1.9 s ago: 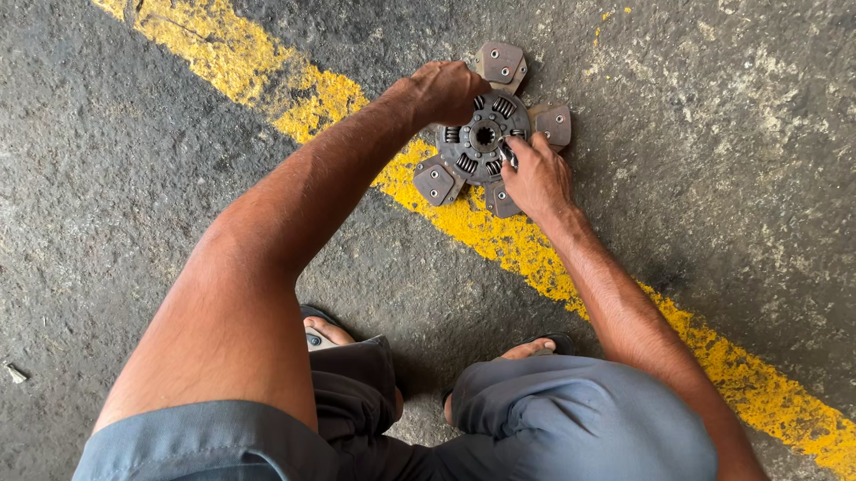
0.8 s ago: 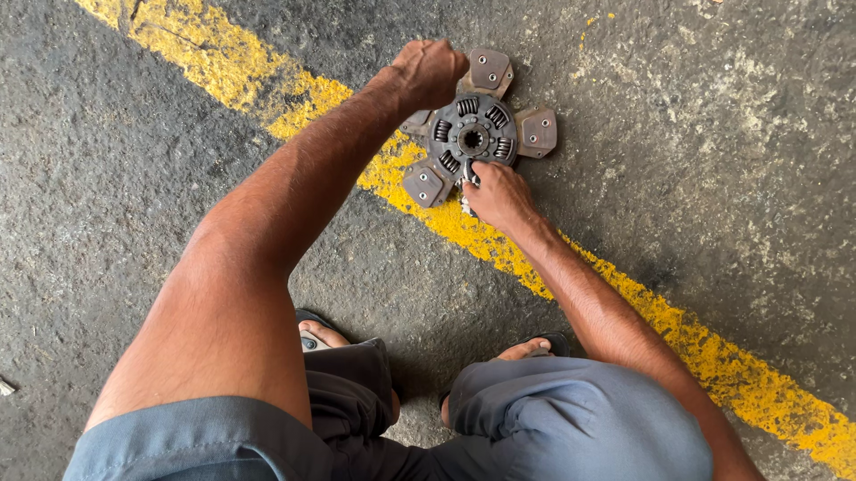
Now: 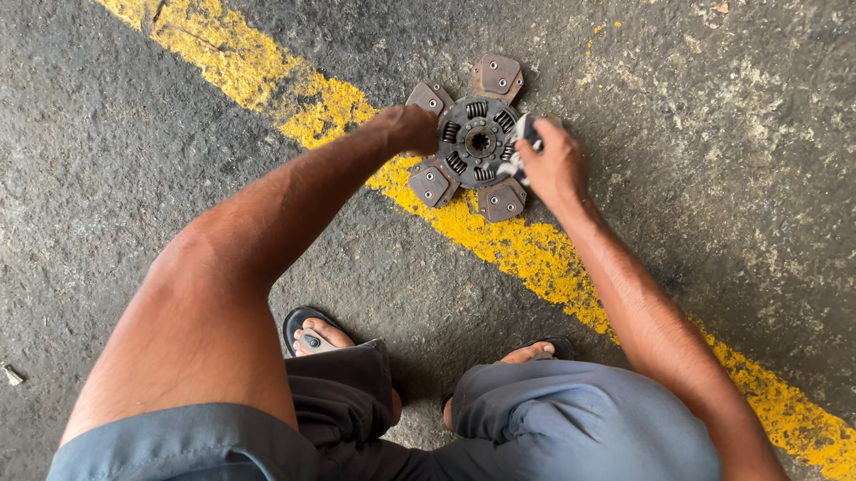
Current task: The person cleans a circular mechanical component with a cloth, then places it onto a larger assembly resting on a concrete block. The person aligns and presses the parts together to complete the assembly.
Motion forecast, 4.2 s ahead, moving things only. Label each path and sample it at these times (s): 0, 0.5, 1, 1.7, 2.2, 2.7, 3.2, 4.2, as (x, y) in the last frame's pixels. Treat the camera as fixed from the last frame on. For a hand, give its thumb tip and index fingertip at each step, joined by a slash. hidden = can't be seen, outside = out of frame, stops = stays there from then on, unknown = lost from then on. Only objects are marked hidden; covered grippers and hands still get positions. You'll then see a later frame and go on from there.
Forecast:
five-paddle metal clutch disc: (479, 142) (475, 139) (465, 158) (452, 146) stops
black and white patterned cloth: (520, 147) (515, 112) (514, 179) (536, 193) (525, 144) (524, 151) (494, 59) (403, 134)
left hand: (422, 143)/(419, 145) (441, 151)/(429, 157) (442, 132)/(425, 152) (450, 92)/(433, 100) (450, 80)/(441, 78) (444, 99)/(448, 103) (496, 13)/(509, 9) (434, 112)/(400, 115)
right hand: (524, 143)/(528, 135) (516, 125)/(524, 110) (496, 164)/(524, 140) (529, 161)/(528, 149) (492, 132)/(501, 120) (501, 136)/(498, 127) (515, 12)/(501, 12) (539, 47)/(545, 39)

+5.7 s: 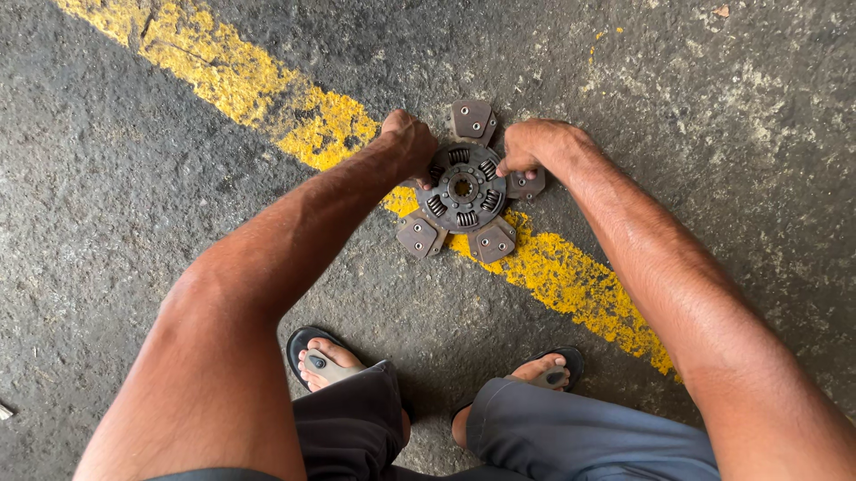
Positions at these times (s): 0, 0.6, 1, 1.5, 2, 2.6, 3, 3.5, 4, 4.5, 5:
left hand: (426, 196)/(406, 163) (437, 127)/(420, 119) (433, 134)/(427, 125) (437, 143)/(420, 137) (436, 143)/(420, 134) (438, 145)/(426, 132) (440, 144)/(432, 132) (437, 144)/(431, 132) (480, 161)/(480, 164) (484, 204)/(487, 202) (486, 207)/(489, 198)
right hand: (500, 177)/(532, 178) (492, 172)/(523, 173) (495, 162)/(503, 146) (491, 159)/(507, 145) (484, 162)/(511, 154) (482, 162)/(502, 152) (499, 141)/(478, 142) (503, 162)/(479, 157) (520, 138)/(517, 132) (526, 140)/(524, 129) (527, 141)/(525, 129)

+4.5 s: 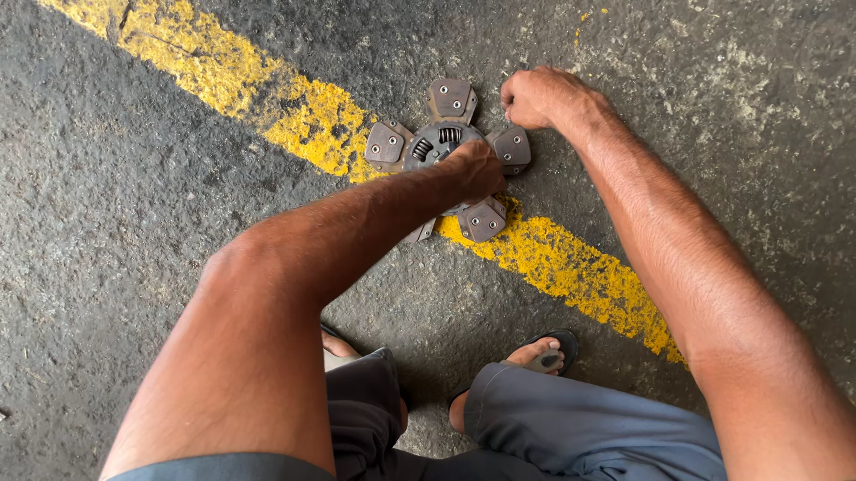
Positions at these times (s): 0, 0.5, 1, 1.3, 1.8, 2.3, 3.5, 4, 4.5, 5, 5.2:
five-paddle metal clutch disc: (445, 164) (444, 162) (434, 157) (435, 142) (431, 138) (413, 128) (394, 144) (404, 141) (396, 132) (410, 124) (416, 125)
black and white patterned cloth: hidden (446, 158) (438, 135) (432, 120) (420, 91) (328, 76) (355, 61) (390, 57) hidden hidden hidden
left hand: (474, 189)/(477, 186) (477, 191)/(479, 183) (471, 157)/(480, 150) (493, 136)/(488, 116) (428, 38)/(431, 44) (347, 41)/(323, 42) (368, 20)/(367, 22) (405, 17)/(415, 11) (452, 47)/(447, 4) (486, 69)/(482, 28) (495, 77)/(499, 31)
right hand: (511, 120)/(510, 110) (512, 121)/(510, 110) (519, 107)/(527, 102) (510, 75)/(512, 86) (507, 66)/(513, 85) (437, 47)/(466, 59) (443, 103)/(445, 111) (480, 124)/(482, 121) (503, 114)/(509, 108) (512, 117)/(520, 117) (515, 114)/(522, 115)

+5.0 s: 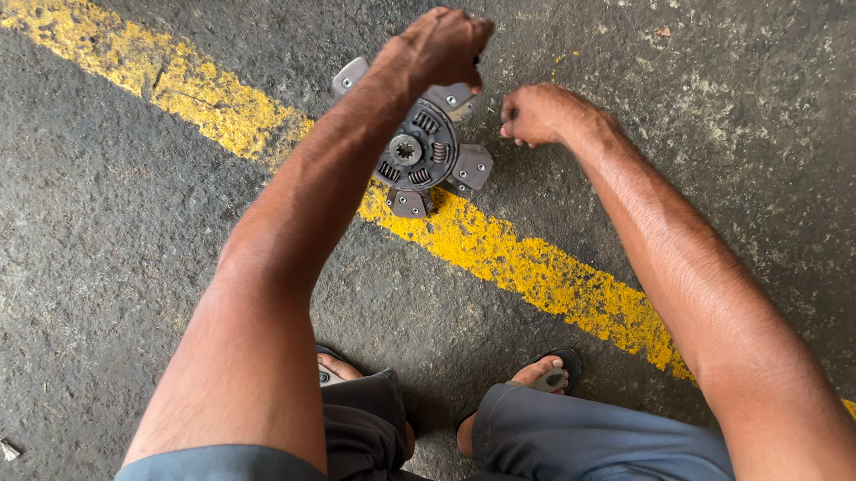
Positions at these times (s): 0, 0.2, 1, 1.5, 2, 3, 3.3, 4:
five-paddle metal clutch disc: (407, 146) (413, 146) (412, 145) (416, 145) (429, 146) (443, 151) (450, 150) (456, 147)
black and white patterned cloth: hidden hidden hidden hidden hidden (352, 147) (362, 138) (367, 133)
left hand: (476, 90)/(470, 52) (486, 97)/(487, 54) (487, 90)/(482, 48) (486, 81)/(479, 52) (352, 66)/(351, 67) (364, 120)/(357, 121) (368, 105)/(363, 106) (373, 99)/(367, 100)
right hand: (504, 134)/(512, 133) (507, 131)/(514, 131) (473, 101)/(480, 92) (479, 106)/(478, 93) (496, 104)/(495, 91) (522, 119)/(521, 114) (526, 113)/(530, 125) (530, 104)/(540, 119)

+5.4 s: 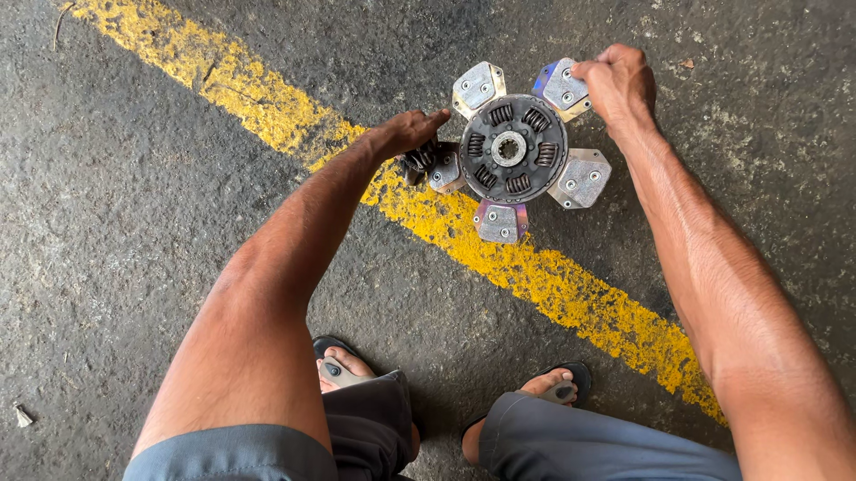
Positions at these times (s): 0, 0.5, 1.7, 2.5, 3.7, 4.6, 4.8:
black and white patterned cloth: (420, 160) (424, 165) (420, 181) (378, 97) hidden (486, 100) (488, 99)
left hand: (445, 111)/(438, 145) (454, 139)/(449, 159) (446, 151)/(439, 157) (368, 70)/(364, 79) (492, 71)/(502, 67) (498, 85)/(497, 81) (498, 84)/(498, 79)
right hand: (579, 74)/(588, 79) (589, 72)/(591, 74) (564, 68)/(575, 68) (539, 74)/(547, 67) (540, 67)/(553, 59) (547, 86)/(555, 67) (553, 104)/(556, 102)

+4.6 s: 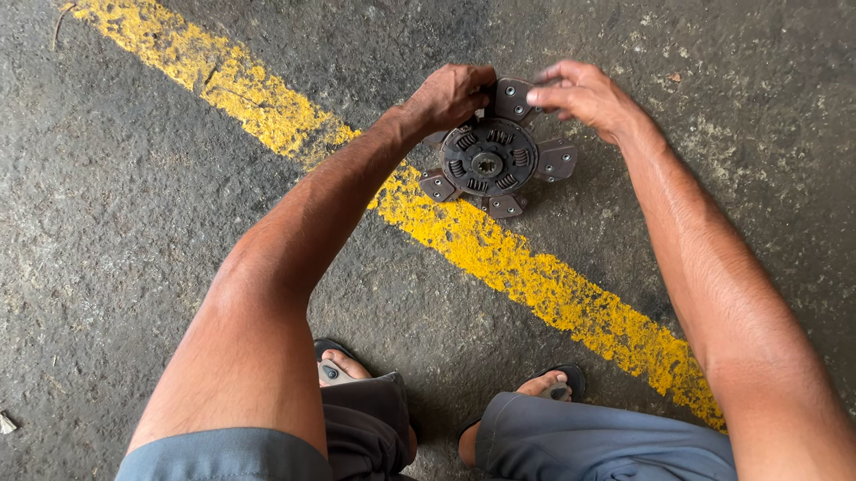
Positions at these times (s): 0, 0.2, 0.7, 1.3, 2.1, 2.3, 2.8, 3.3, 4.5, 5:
five-paddle metal clutch disc: (487, 159) (488, 158) (487, 156) (482, 155) (465, 160) (458, 160) (457, 156) (453, 156) (445, 154) (446, 156)
black and white patterned cloth: (476, 112) (478, 111) (452, 118) (444, 110) (438, 106) (433, 105) stops
left hand: (488, 98)/(486, 94) (488, 97)/(488, 93) (486, 88)/(486, 84) (473, 77)/(478, 73) (461, 76)/(469, 68) (459, 79)/(470, 70) (457, 75)/(467, 68) (454, 75)/(465, 67) stops
right hand: (534, 100)/(541, 82) (540, 116)/(543, 115) (539, 113)/(542, 116) (528, 93)/(528, 104) (501, 98)/(504, 108) (489, 98)/(493, 106) (480, 86)/(484, 99) (494, 101)/(479, 99) (463, 93)/(474, 105) (471, 84)/(476, 99)

